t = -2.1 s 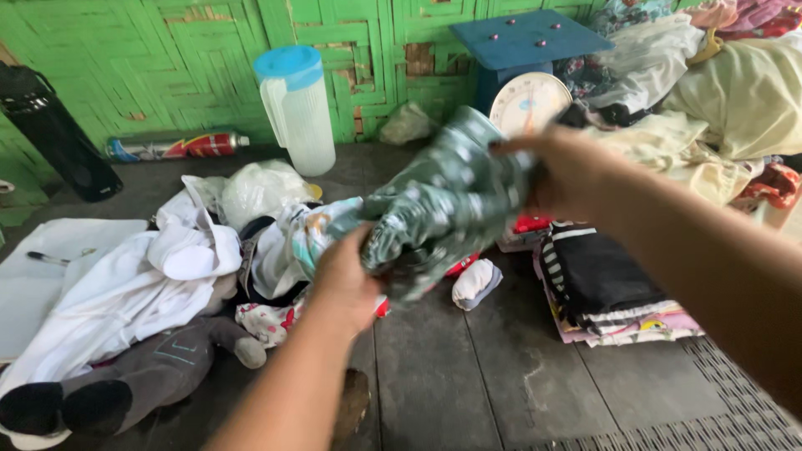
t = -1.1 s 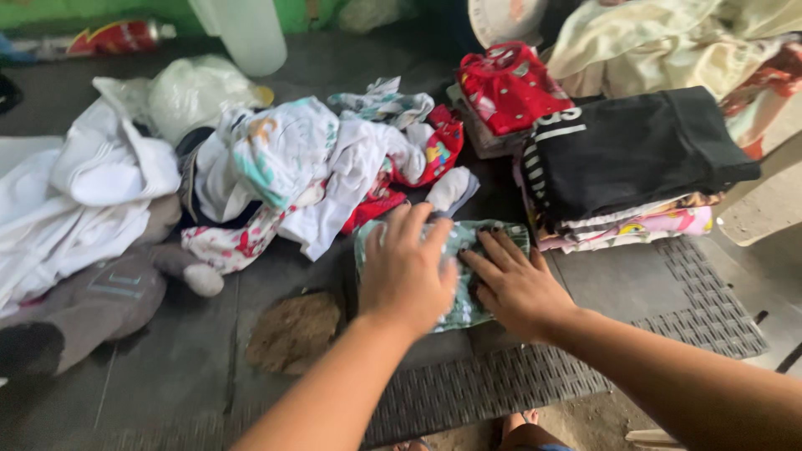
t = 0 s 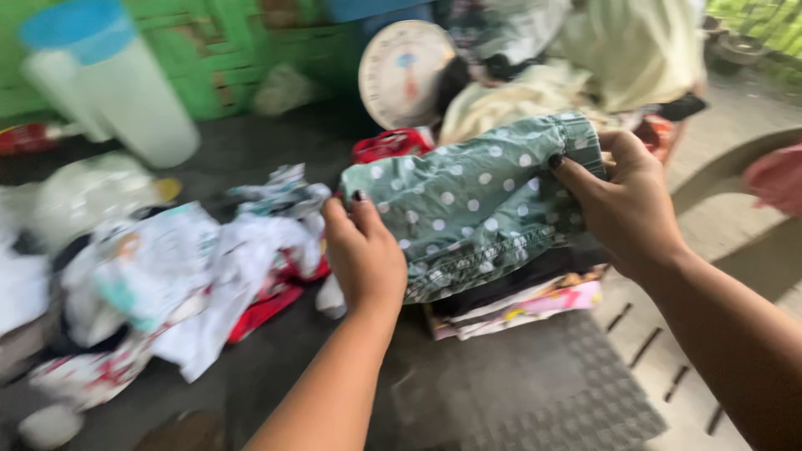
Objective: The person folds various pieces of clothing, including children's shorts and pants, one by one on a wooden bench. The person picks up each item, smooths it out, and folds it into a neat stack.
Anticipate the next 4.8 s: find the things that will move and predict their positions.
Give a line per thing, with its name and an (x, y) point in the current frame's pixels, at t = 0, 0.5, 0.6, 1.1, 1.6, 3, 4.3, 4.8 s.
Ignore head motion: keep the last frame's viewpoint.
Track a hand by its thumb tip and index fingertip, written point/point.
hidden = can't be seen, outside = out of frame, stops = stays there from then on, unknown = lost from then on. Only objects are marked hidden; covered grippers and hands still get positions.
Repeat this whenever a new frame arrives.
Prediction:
green polka-dot shorts: (474, 207) (520, 230) (514, 226) (511, 233) (512, 241) stops
white dinosaur-print tank top: (150, 263) (150, 263) (150, 263) (150, 263) (194, 252) (246, 193) (226, 163) (196, 254)
left hand: (364, 203)/(355, 208) (528, 256)/(510, 188) (536, 272)/(506, 200) (500, 254)/(474, 203) (141, 250)/(117, 256) (166, 206)/(107, 165) outside outside
right hand: (558, 169)/(568, 150) (522, 226)/(527, 177) (515, 240)/(520, 189) (511, 237)/(531, 180) (325, 255)/(323, 245) (276, 30)/(255, 35) (374, 37)/(363, 34) (326, 3)/outside

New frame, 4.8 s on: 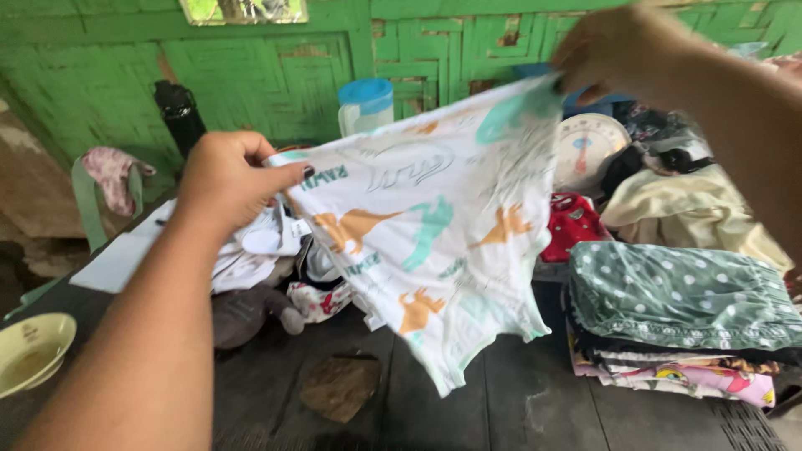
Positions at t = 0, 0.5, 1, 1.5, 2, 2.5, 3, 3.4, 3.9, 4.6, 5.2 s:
white dinosaur-print tank top: (432, 225) (437, 354) (472, 390) (478, 402) (478, 385) (468, 396) (472, 407) (469, 406) (467, 423) (479, 428) (471, 407)
left hand: (299, 172)/(278, 173) outside/(537, 409) outside/(398, 426) outside (354, 415)/(355, 404) (350, 429)/(349, 426) (373, 373)/(388, 356) (368, 355)/(363, 349) (352, 415)/(343, 412) (478, 445)/(463, 389) (444, 373)/(456, 376)
right hand: (566, 90)/(556, 66) (551, 263)/(533, 257) outside outside (604, 403)/(599, 407) (598, 427)/(604, 407) (524, 335)/(513, 325) (544, 347)/(535, 338) (594, 406)/(582, 399) (573, 436)/(606, 409) (516, 362)/(515, 356)

